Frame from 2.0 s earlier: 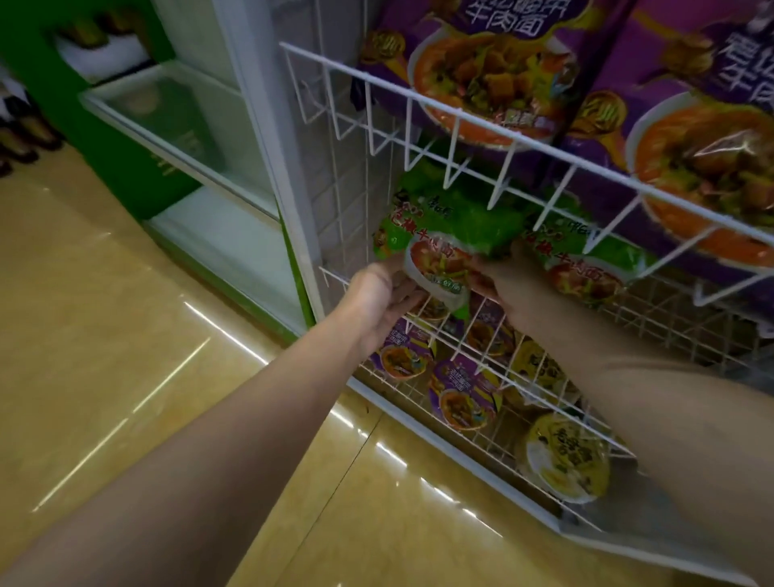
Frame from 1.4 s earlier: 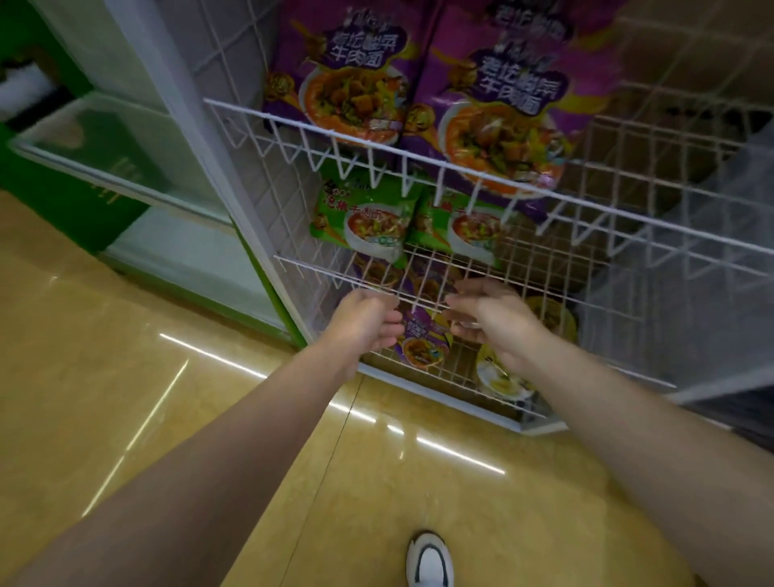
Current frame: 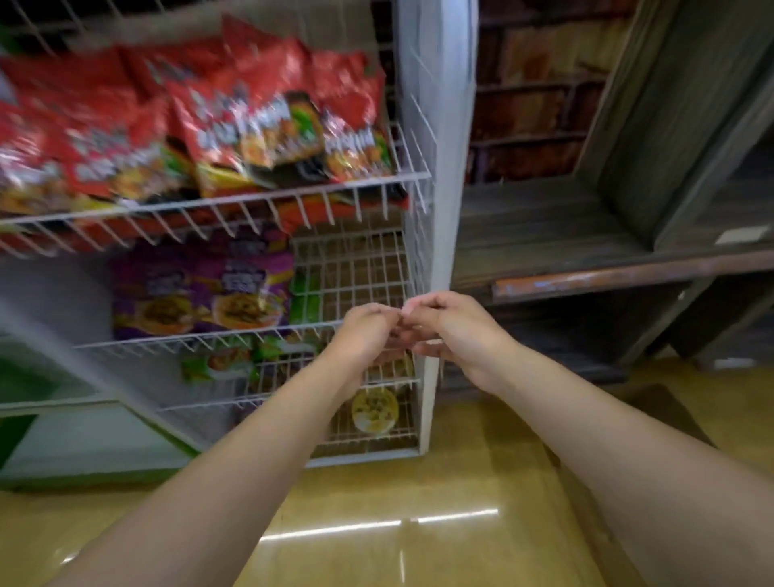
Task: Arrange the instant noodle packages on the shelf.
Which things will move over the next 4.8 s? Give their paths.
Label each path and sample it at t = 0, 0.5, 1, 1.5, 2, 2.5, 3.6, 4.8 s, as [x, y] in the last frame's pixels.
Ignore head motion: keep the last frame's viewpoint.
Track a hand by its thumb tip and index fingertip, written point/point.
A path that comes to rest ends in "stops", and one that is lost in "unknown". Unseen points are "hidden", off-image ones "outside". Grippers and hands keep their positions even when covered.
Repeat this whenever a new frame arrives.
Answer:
red noodle bag: [66, 75] [66, 75] [66, 75] [66, 75] [37, 49] [10, 25] outside outside
red noodle bag: hidden [73, 107] [73, 107] [73, 107] [73, 107] [73, 107] [73, 107] [43, 81]
red noodle bag: [175, 67] [175, 67] [175, 67] [175, 67] [175, 67] [175, 67] [152, 47] outside
left hand: [398, 314]/[416, 318] [52, 73]/[93, 97] [54, 64]/[68, 71] [39, 50]/[38, 55] outside/[6, 68] [5, 51]/[21, 62] [130, 48]/[136, 48] [0, 61]/outside
right hand: [404, 310]/[398, 309] [55, 48]/[60, 57] outside [96, 33]/[97, 30] [98, 47]/[114, 45] [104, 41]/[120, 48] [224, 30]/[241, 35] [105, 77]/[102, 75]

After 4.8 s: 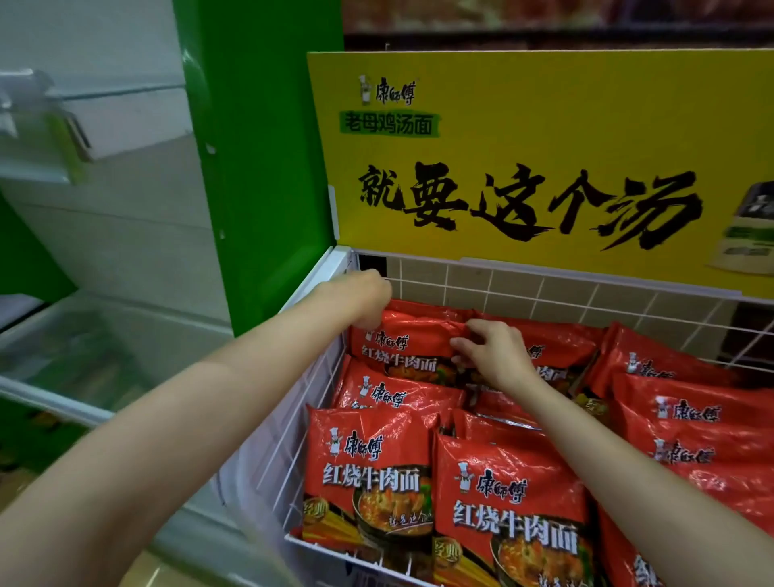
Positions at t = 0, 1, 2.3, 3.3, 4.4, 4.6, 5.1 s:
red noodle bag: [408, 350] [420, 357] [433, 350] stops
red noodle bag: [397, 397] [397, 397] [397, 397] [397, 397] [404, 417] [403, 399] [407, 394]
red noodle bag: [502, 407] [514, 397] [550, 365] [548, 386] [559, 389] stops
left hand: [366, 309]/[363, 311] [453, 343]/[442, 346] [507, 323]/[512, 334] [484, 371]/[481, 359] [354, 408]/[367, 376] [364, 361]/[378, 334] [380, 347]/[382, 357]
right hand: [452, 338]/[454, 341] [521, 423]/[520, 386] [584, 380]/[584, 337] [575, 382]/[570, 360] [430, 406]/[427, 395] [439, 350]/[433, 342] [439, 404]/[433, 402]

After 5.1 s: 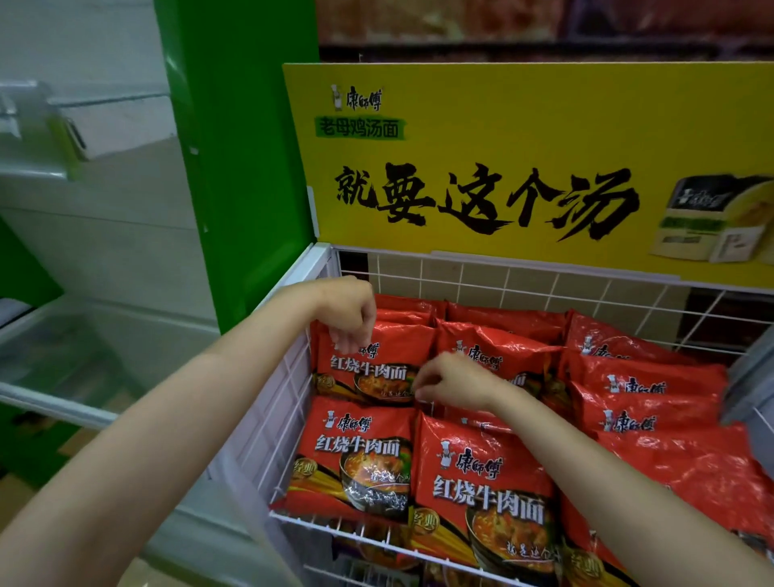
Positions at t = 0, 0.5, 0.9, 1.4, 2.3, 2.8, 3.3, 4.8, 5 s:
red noodle bag: [356, 460] [351, 458] [364, 395] [362, 390] [362, 390] [362, 390] [362, 390] [351, 414] [354, 405]
red noodle bag: [478, 421] [478, 421] [478, 421] [478, 421] [498, 391] [512, 359] stops
red noodle bag: [486, 496] [486, 496] [486, 496] [486, 496] [486, 496] [485, 493] [492, 405] [515, 401] [515, 401]
left hand: [359, 337]/[361, 345] [359, 358]/[365, 348] [356, 353]/[355, 346] [387, 361]/[381, 330] [464, 345]/[473, 330] [460, 455]/[460, 423] [470, 383]/[468, 350] [318, 350]/[323, 344] [325, 344]/[329, 338]
right hand: [416, 389]/[410, 388] [390, 412]/[386, 411] [402, 341]/[399, 337] [490, 379]/[480, 378] [532, 365]/[538, 349] [500, 451]/[508, 433] [514, 383]/[522, 357] [381, 395]/[376, 358] [378, 397]/[376, 360]

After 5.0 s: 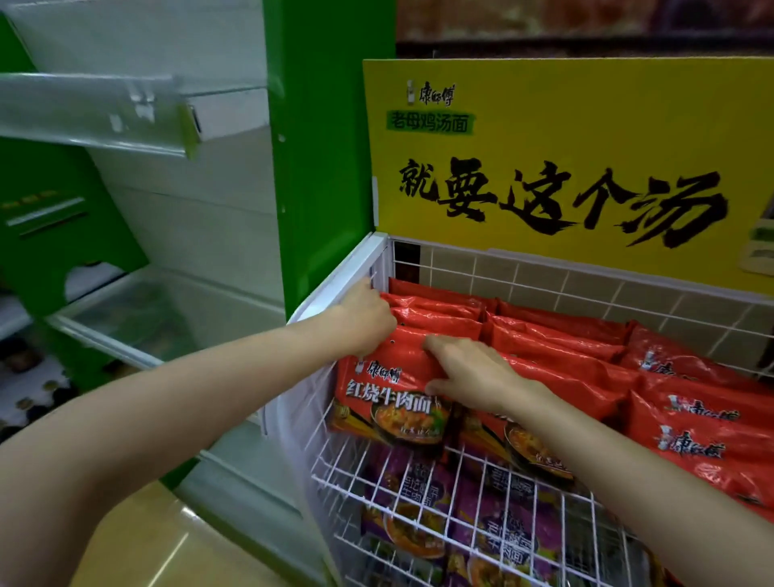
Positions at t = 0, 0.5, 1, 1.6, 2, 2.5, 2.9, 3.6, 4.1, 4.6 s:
red noodle bag: [397, 390] [415, 341] stops
red noodle bag: outside outside outside [687, 507] [566, 466] [535, 458] [584, 464] stops
red noodle bag: hidden hidden [742, 541] [742, 541] [742, 541] [742, 541] [753, 567] [633, 515] [389, 436] [386, 423]
left hand: [375, 329]/[379, 323] [535, 367]/[520, 351] [723, 502]/[712, 440] [568, 439]/[563, 389] [501, 434]/[512, 376] [566, 429]/[571, 375] [690, 505]/[689, 449] [569, 461]/[575, 428] [347, 447]/[374, 370] [362, 414]/[384, 345]
right hand: [421, 385]/[422, 349] [547, 369]/[546, 357] [753, 545]/[748, 505] [557, 420]/[552, 397] [535, 444]/[521, 374] [559, 433]/[574, 372] outside/[755, 460] [627, 473]/[607, 440] [406, 472]/[406, 395] [405, 428]/[408, 355]

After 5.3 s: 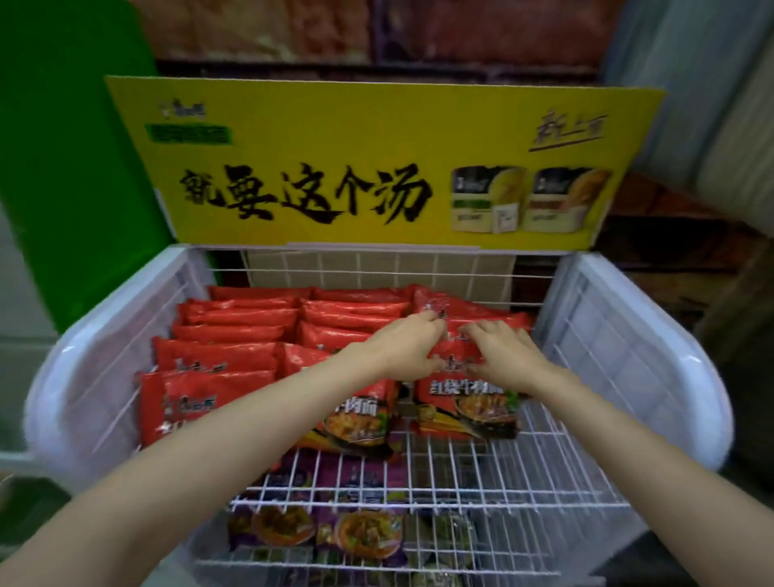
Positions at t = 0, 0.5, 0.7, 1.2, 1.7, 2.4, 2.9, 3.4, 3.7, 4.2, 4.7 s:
red noodle bag: [467, 387] [478, 417] [447, 424] [339, 430] [341, 419] [347, 426] stops
red noodle bag: [484, 326] [484, 326] [484, 326] [484, 326] [484, 326] [473, 365] [481, 382] [488, 308] [366, 301] [202, 371] [189, 458]
left hand: [447, 360]/[442, 334] [471, 394]/[467, 381] [438, 389]/[430, 377] [329, 418]/[330, 373] [314, 428]/[336, 356] [350, 347]/[364, 334] [443, 359]/[447, 319] [474, 289]/[463, 282] [367, 255]/[354, 244] [186, 322]/[167, 319] [182, 448]/[211, 392]
right hand: [460, 363]/[460, 324] [495, 412]/[475, 378] [458, 406]/[448, 381] [351, 416]/[345, 375] [354, 417]/[346, 367] [437, 361]/[441, 360] [492, 366]/[500, 338] [510, 301]/[527, 292] [389, 296]/[409, 287] [224, 356]/[252, 332] [207, 441]/[228, 423]

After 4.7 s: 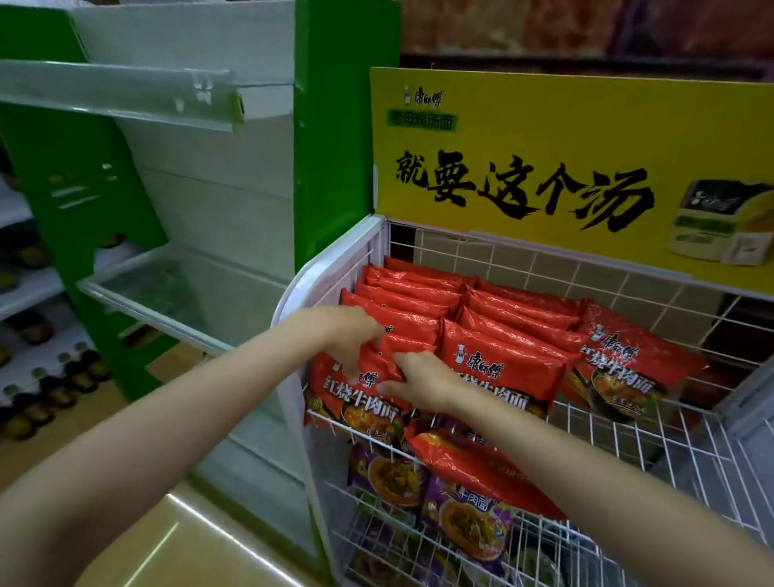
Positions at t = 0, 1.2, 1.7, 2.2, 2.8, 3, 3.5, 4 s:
red noodle bag: [405, 347] [405, 347] [405, 347] [405, 347] [380, 344] [380, 341] [376, 335] [376, 335]
red noodle bag: [484, 474] [491, 413] [494, 420] stops
left hand: [356, 383]/[380, 346] [471, 364]/[475, 363] [459, 381]/[453, 366] [377, 308]/[386, 312] [361, 326]/[362, 321] [362, 330]/[370, 313] [338, 369]/[364, 332] [459, 392]/[474, 332]
right hand: [373, 385]/[387, 376] [524, 393]/[523, 385] [519, 393]/[523, 390] [454, 355]/[452, 337] [401, 356]/[403, 333] [397, 351]/[398, 320] [385, 396]/[378, 340] [507, 404]/[515, 362]

